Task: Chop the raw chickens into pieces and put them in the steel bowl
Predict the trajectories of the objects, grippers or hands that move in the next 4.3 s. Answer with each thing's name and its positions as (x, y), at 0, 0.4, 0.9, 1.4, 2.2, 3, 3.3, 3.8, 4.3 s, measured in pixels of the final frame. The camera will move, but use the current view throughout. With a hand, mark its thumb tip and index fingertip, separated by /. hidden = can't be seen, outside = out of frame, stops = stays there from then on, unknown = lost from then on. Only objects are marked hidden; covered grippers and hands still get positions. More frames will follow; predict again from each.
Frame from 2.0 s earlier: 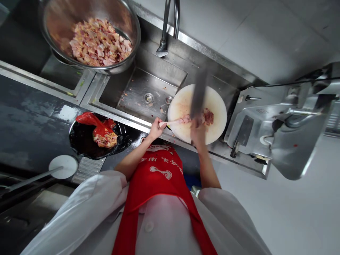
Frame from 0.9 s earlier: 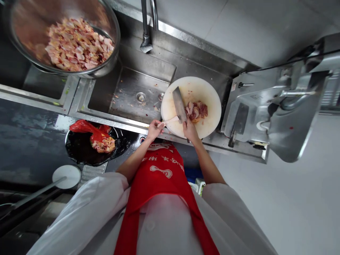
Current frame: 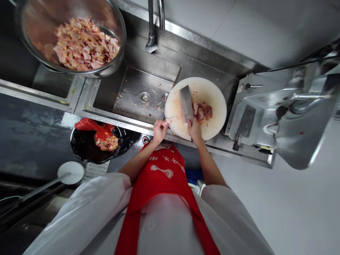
steel cleaver: (186, 105) (212, 70) (193, 94) (181, 108) (175, 105) (174, 105) (175, 99) (178, 107) (178, 106)
left hand: (169, 124)/(168, 124) (173, 125)/(173, 127) (172, 122)/(170, 123) (171, 120)/(169, 122) (174, 119)/(172, 119) (173, 120)/(172, 122) (174, 121)/(173, 122) (175, 118)/(173, 119) (172, 118)/(170, 119)
right hand: (187, 121)/(190, 117) (199, 116)/(205, 110) unknown

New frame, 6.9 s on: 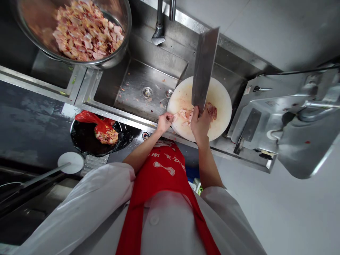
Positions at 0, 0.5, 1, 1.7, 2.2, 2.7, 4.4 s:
steel cleaver: (204, 71) (225, 109) (241, 138) (237, 132) (226, 132) (215, 133) (202, 131)
raw chicken leg: (178, 115) (187, 110) hidden hidden hidden hidden hidden
handful of chopped chicken: (188, 115) (188, 115) (194, 115) (193, 115) (176, 90) (111, 15) hidden
left hand: (174, 116)/(173, 118) (185, 116)/(183, 114) (192, 122)/(195, 115) (194, 125)/(193, 124) (183, 81)/(180, 84) (126, 20)/(129, 26) (182, 123)/(185, 119)

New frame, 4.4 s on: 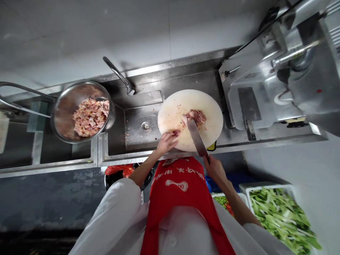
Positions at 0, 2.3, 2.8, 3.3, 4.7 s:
steel cleaver: (197, 139) (201, 144) (185, 125) (173, 96) (188, 115)
raw chicken chunk: (175, 132) hidden (174, 126) (174, 126) (169, 122)
right hand: (204, 156)/(204, 159) (209, 161)/(208, 164) (191, 143)/(191, 145) (177, 123)/(179, 125) (193, 131)/(194, 130)

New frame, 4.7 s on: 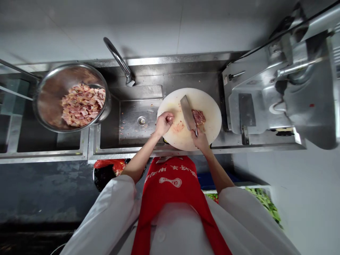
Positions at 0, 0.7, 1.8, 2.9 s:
steel cleaver: (189, 114) (191, 119) (168, 121) (176, 98)
raw chicken chunk: (169, 119) (173, 130) (169, 134) (172, 129)
left hand: (170, 121)/(173, 119) (175, 133)/(176, 129) (171, 133)/(172, 131) (167, 135)/(167, 134)
right hand: (192, 131)/(193, 130) (194, 137)/(195, 137) (175, 139)/(176, 138) (181, 121)/(181, 122)

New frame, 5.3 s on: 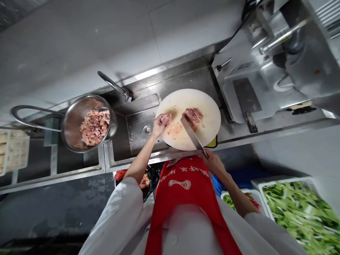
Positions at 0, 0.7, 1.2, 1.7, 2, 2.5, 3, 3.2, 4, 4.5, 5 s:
steel cleaver: (192, 133) (170, 122) (168, 118) (175, 116) (169, 70) (173, 127) (188, 126) (175, 94) (162, 123) (170, 111) (161, 120)
raw chicken piece with skin: hidden (171, 128) (171, 128) (169, 128) (166, 129) (165, 132) (171, 128) (169, 131) (163, 136) (167, 136) (169, 138)
left hand: (168, 118)/(168, 117) (151, 148)/(152, 147) (144, 150)/(145, 148) (168, 130)/(169, 129) (153, 136)/(155, 137) (168, 130)/(169, 127) (172, 130)/(172, 129) (161, 138)/(162, 138) (167, 140)/(168, 138) (169, 144)/(170, 143) (176, 142)/(177, 141)
right hand: (201, 154)/(202, 156) (180, 134)/(181, 134) (175, 133)/(177, 132) (182, 128)/(183, 127) (173, 120)/(177, 119) (182, 139)/(183, 138) (196, 139)/(198, 138) (182, 127)/(186, 125) (171, 138)/(173, 136) (180, 130)/(183, 126) (173, 130)/(175, 129)

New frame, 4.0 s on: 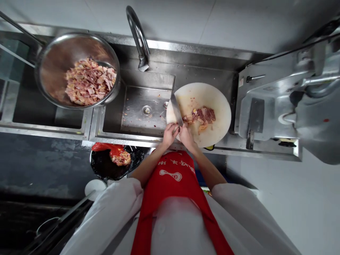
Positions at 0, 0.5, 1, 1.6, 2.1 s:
steel cleaver: (176, 110) (194, 102) (178, 107) (216, 109) (193, 103)
raw chicken piece with skin: (180, 125) (185, 127) (187, 129) (192, 122) (186, 123)
left hand: (176, 129)/(177, 128) (176, 134)/(177, 134) (185, 135)/(186, 134) (187, 116)/(184, 113) (184, 118)/(184, 119)
right hand: (181, 129)/(182, 128) (197, 125)/(198, 122) (187, 123)/(188, 122) (216, 129)/(214, 129) (198, 118)/(198, 117)

